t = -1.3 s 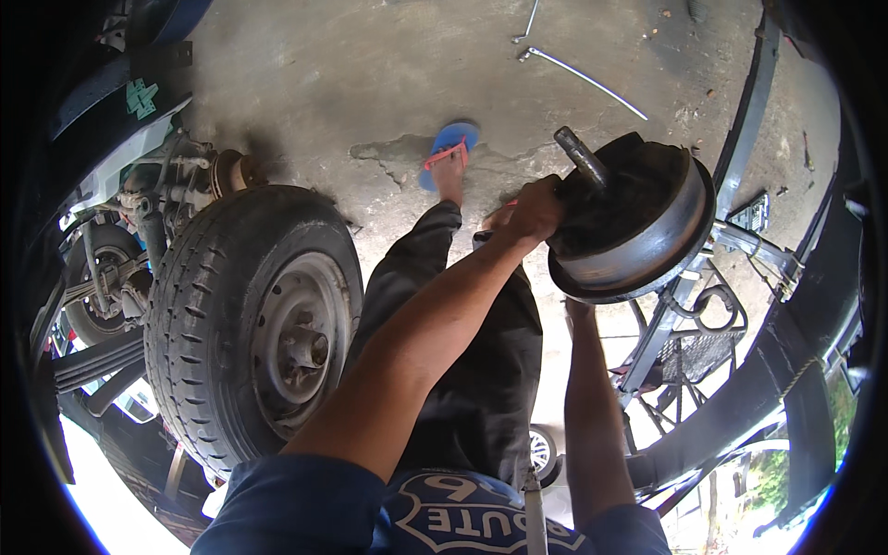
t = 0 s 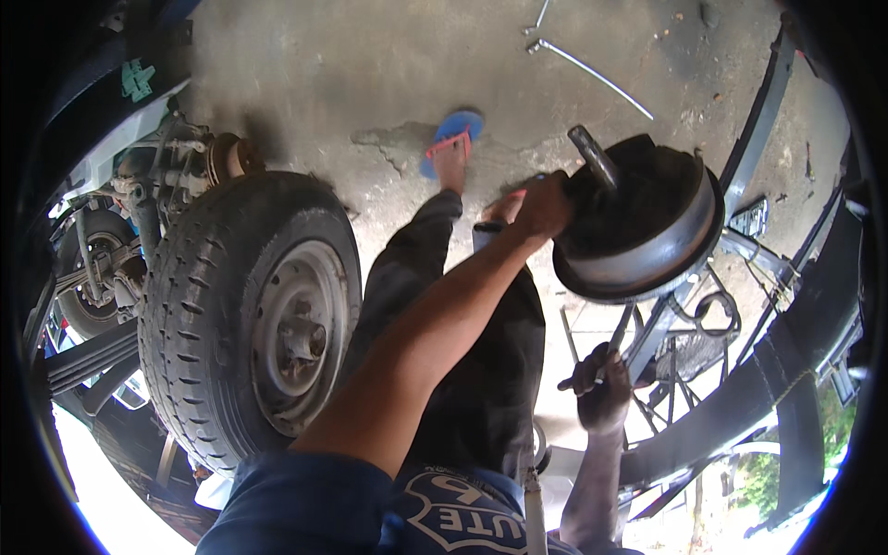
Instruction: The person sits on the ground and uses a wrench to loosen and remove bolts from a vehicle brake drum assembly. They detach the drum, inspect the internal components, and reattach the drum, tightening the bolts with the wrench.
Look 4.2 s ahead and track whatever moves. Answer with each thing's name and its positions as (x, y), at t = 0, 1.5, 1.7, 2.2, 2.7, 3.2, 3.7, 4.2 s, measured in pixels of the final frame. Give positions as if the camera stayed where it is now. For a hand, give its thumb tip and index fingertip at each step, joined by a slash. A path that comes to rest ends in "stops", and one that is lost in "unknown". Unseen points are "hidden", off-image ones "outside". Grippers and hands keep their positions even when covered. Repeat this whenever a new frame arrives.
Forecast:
metal wrench: (615, 343) (561, 289) (561, 288) (561, 291) (562, 294) (560, 303) (592, 336) (562, 320)
left hand: (586, 190)/(567, 193) (566, 224)/(573, 202) (558, 238)/(570, 208) (554, 258)/(594, 227) (557, 261)/(584, 238) (561, 268)/(583, 247) (560, 276)/(575, 260) (559, 274)/(571, 263)
right hand: (598, 348)/(585, 351) (582, 289)/(571, 274) (587, 291)/(569, 269) (585, 291)/(579, 263) (592, 300)/(578, 269) (570, 289)/(561, 281) (591, 325)/(579, 341) (572, 308)/(565, 313)

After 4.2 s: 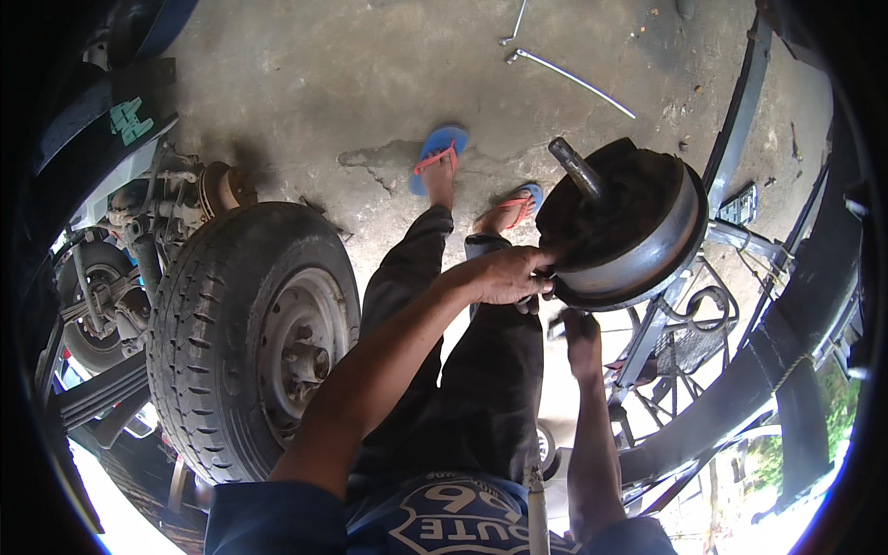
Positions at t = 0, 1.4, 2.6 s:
metal wrench: (558, 326) (617, 338) (595, 333)
right hand: (567, 314)/(560, 319) (611, 344)/(599, 359) (589, 344)/(576, 349)

